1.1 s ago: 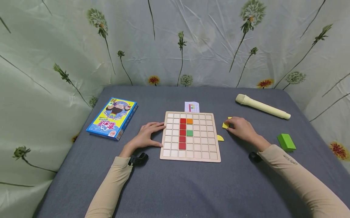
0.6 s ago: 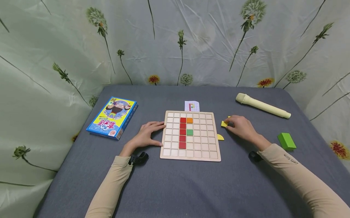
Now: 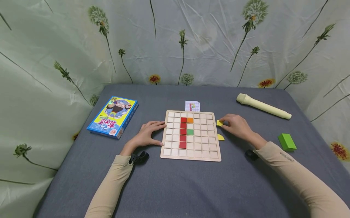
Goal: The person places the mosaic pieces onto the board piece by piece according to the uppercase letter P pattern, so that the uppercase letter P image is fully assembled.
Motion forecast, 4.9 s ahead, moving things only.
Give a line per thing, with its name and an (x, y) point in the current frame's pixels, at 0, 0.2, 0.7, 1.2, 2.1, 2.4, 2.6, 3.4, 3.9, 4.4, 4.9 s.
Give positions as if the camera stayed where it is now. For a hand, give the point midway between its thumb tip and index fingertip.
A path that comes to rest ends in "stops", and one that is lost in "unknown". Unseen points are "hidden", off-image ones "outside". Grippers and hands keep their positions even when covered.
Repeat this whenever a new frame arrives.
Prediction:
yellow square mosaic tile: (219, 123) (217, 124) (208, 125) (201, 126) (197, 127) stops
yellow quarter-circle mosaic tile: (231, 118) (231, 118) (231, 118) (231, 118) (231, 118) (231, 118) (231, 118) (231, 118) (230, 119) (228, 119) (222, 119)
right hand: (220, 124) (217, 124) (208, 126) (200, 127) (201, 124) (210, 122) (215, 121) (230, 119) (227, 119) (227, 119) (221, 118)

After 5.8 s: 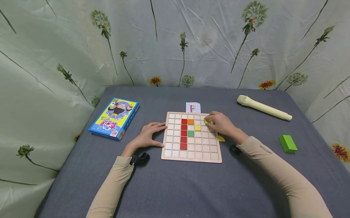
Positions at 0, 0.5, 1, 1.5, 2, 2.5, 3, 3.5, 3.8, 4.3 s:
yellow quarter-circle mosaic tile: (207, 121) (201, 121) (197, 122) stops
right hand: (205, 122) (198, 122) (195, 123) (203, 122) (215, 131) (217, 139) (220, 138) (219, 138) (221, 137) (226, 139)

